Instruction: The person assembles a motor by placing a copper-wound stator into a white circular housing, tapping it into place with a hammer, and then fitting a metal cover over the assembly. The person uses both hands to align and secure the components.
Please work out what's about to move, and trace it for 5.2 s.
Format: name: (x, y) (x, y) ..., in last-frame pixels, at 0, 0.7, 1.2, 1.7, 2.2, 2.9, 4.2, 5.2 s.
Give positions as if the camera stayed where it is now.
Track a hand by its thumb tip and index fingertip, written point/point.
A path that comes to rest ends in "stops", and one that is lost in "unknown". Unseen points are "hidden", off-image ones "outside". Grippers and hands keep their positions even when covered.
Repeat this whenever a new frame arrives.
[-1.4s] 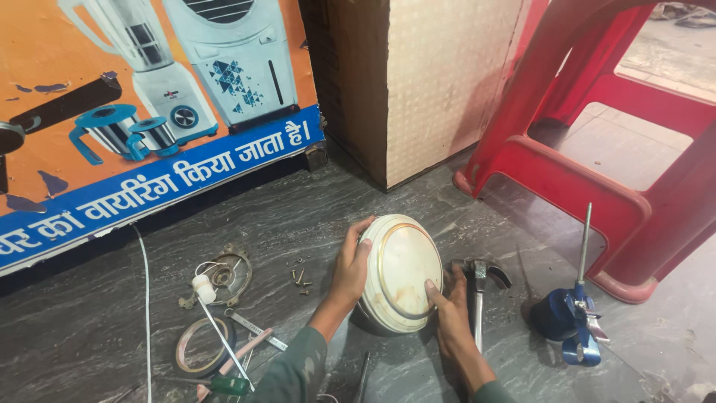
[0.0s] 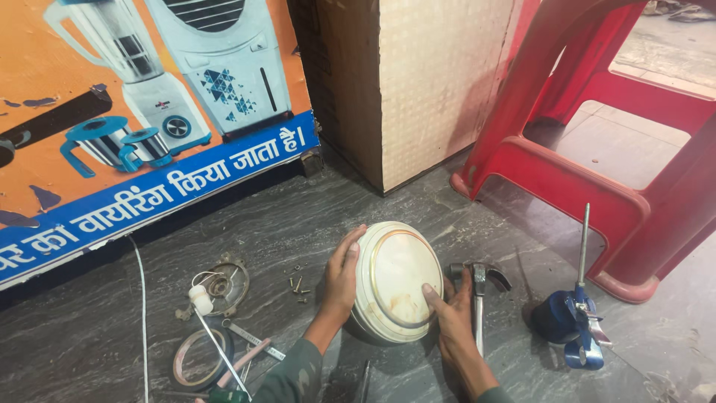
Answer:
white round fan motor housing: (397, 281) (394, 278) (397, 282) (395, 281) (392, 289) (388, 279) (386, 253) (388, 254)
left hand: (353, 244)/(365, 230) (404, 267)/(366, 222) (411, 267)/(358, 231) (409, 270)/(358, 230) (405, 280)/(356, 240) (367, 237)/(345, 241) (352, 207)/(346, 221) (379, 207)/(347, 220)
right hand: (425, 288)/(465, 269) (425, 285)/(450, 267) (423, 285)/(448, 265) (431, 246)/(414, 255) (432, 247)/(416, 263) (436, 244)/(442, 261) (446, 213)/(428, 241) (390, 233)/(435, 214)

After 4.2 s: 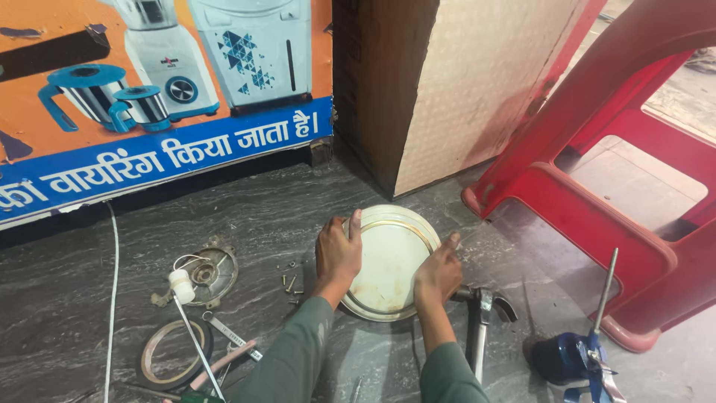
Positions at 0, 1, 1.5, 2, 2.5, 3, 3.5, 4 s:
left hand: (360, 210)/(349, 222) (389, 215)/(351, 221) (391, 225)/(354, 216) (369, 223)/(336, 216) (368, 222)/(338, 220) (365, 219)/(338, 220) (376, 218)/(347, 215) (361, 216)/(338, 216)
right hand: (457, 232)/(430, 256) (395, 243)/(445, 230) (393, 243)/(446, 236) (375, 240)/(431, 231) (379, 236)/(432, 224) (384, 238)/(434, 228) (401, 231)/(446, 231) (391, 229)/(433, 231)

